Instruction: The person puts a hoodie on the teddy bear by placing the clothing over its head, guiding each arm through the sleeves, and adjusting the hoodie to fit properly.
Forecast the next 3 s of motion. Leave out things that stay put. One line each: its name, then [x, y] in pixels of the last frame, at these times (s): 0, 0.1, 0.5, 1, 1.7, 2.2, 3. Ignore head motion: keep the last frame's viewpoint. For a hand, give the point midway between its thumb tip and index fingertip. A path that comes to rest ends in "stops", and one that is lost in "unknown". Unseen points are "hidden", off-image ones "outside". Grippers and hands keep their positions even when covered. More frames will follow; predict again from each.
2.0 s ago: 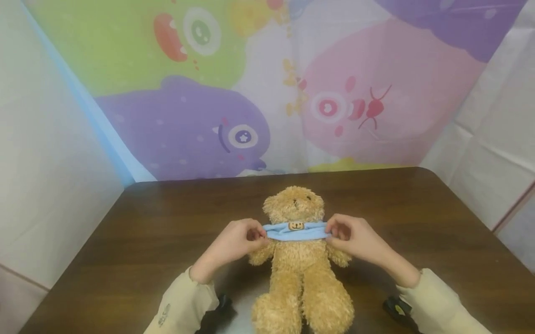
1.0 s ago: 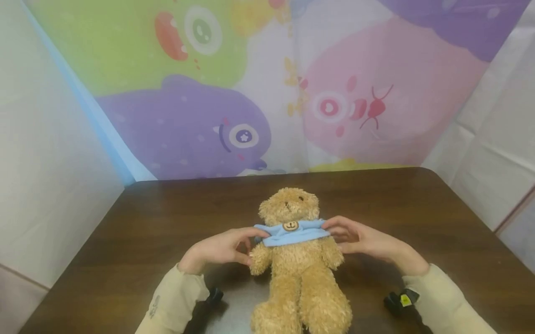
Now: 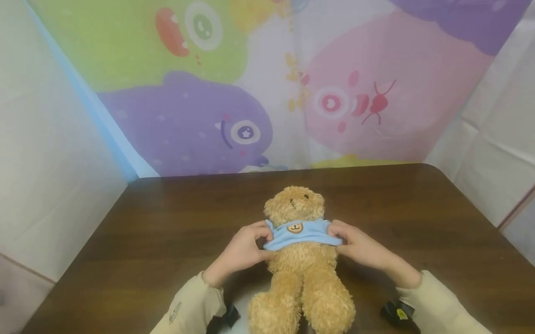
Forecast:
tan teddy bear: [301, 255] [300, 253] [299, 248] [299, 246] [306, 250] [303, 249] [297, 244]
light blue toy hoodie: [298, 233] [299, 232] [298, 226] [299, 223] [303, 227] [300, 227] [297, 221]
left hand: [268, 246] [268, 244] [268, 236] [268, 234] [276, 234] [273, 234] [263, 235]
right hand: [331, 242] [332, 242] [330, 237] [324, 232] [325, 235] [322, 237] [326, 233]

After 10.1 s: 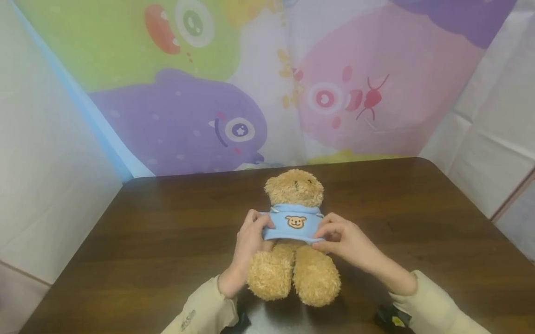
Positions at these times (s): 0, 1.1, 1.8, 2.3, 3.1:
light blue toy hoodie: [293, 224] [293, 224] [283, 229] stops
left hand: [272, 230] [250, 214] [257, 228] [260, 236] [261, 234]
right hand: [307, 239] [313, 219] [276, 228] [273, 225] [278, 224]

